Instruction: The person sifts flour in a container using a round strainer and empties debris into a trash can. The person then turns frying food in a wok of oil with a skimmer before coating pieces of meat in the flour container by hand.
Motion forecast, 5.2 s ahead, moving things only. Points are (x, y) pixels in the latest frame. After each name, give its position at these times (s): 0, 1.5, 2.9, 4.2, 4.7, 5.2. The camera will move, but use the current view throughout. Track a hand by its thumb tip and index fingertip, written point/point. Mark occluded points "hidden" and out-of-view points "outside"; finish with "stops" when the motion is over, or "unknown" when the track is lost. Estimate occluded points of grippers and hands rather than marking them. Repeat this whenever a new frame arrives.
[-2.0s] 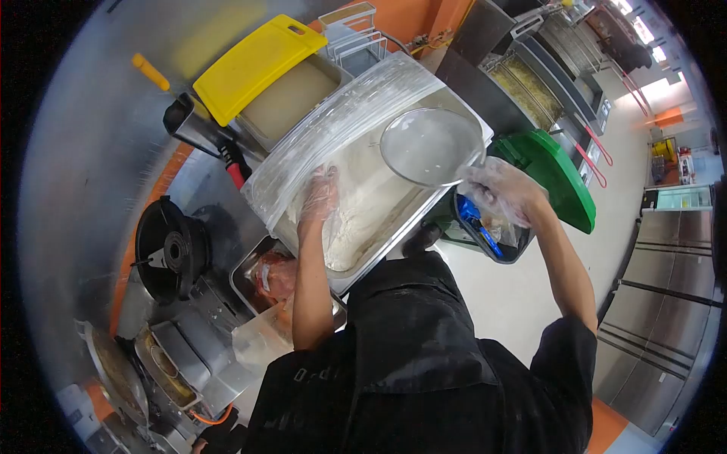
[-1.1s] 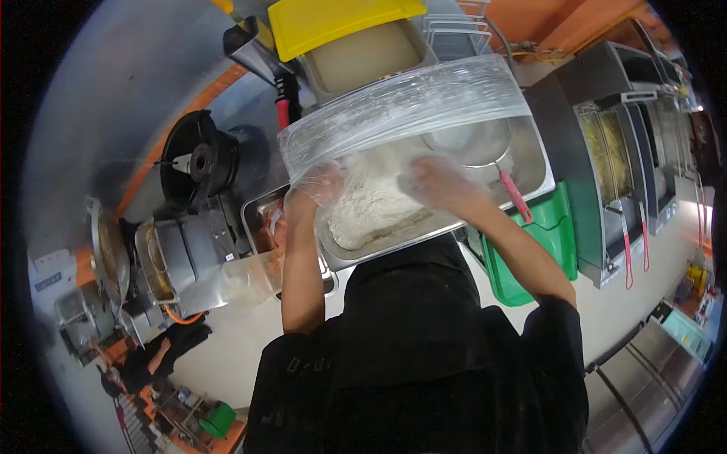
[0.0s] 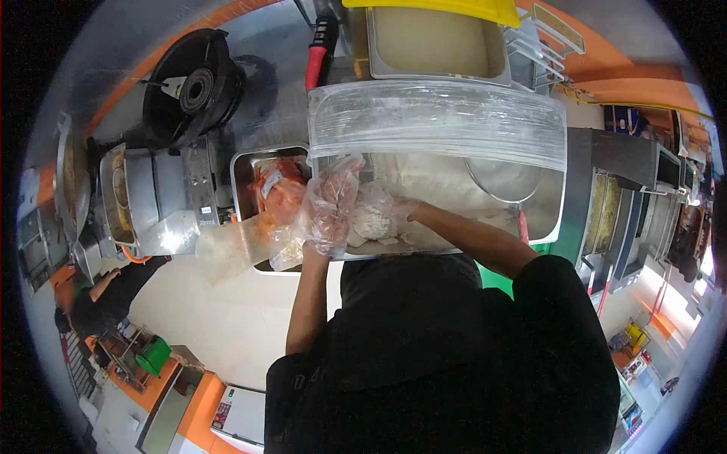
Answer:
left hand: (355, 183)/(355, 163) (458, 139)/(489, 139) (360, 151)/(360, 124) (343, 158)/(335, 130) (341, 161)/(333, 134) (401, 156)/(406, 122)
right hand: (362, 195)/(351, 198) (534, 183)/(514, 171) (390, 170)/(386, 154) (367, 213)/(369, 206) (365, 202)/(360, 205) (415, 174)/(394, 172)

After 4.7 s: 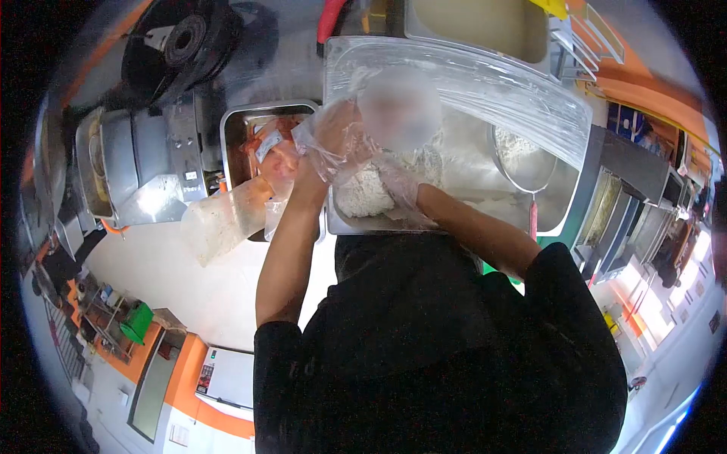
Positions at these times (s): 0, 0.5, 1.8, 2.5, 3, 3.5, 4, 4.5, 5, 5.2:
left hand: (358, 128)/(351, 96) (432, 132)/(444, 96) (509, 108)/(540, 115) (353, 127)/(361, 104) (372, 132)/(366, 123) (395, 123)/(397, 98) (368, 126)/(368, 108) (369, 130)/(373, 107) (454, 109)/(492, 114) (503, 117)/(542, 131)
right hand: (371, 171)/(364, 172) (439, 151)/(416, 146) (553, 172)/(547, 171) (391, 115)/(385, 101) (381, 144)/(376, 130) (437, 185)/(429, 164) (355, 179)/(353, 166) (355, 168)/(340, 173) (463, 147)/(440, 147) (528, 153)/(515, 147)

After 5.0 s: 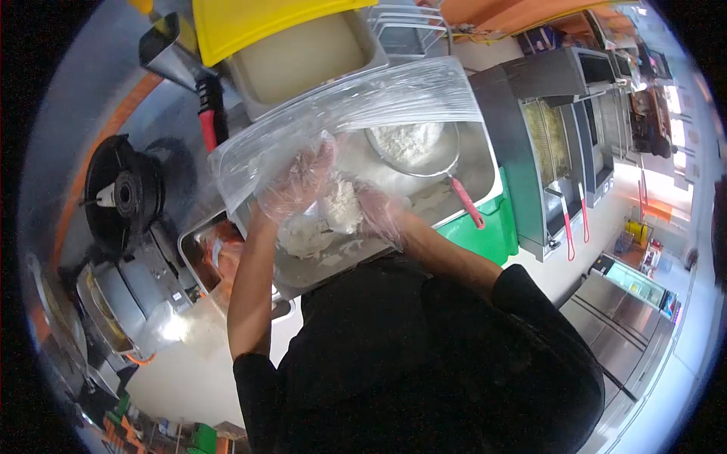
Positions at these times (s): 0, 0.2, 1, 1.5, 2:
left hand: (305, 158)/(333, 141) (338, 138)/(376, 124) (367, 122)/(385, 110) (272, 191)/(274, 159) (279, 209)/(267, 180)
right hand: (345, 177)/(327, 189) (394, 146)/(375, 150) (436, 152)/(433, 144) (337, 198)/(320, 184) (295, 247)/(285, 235)

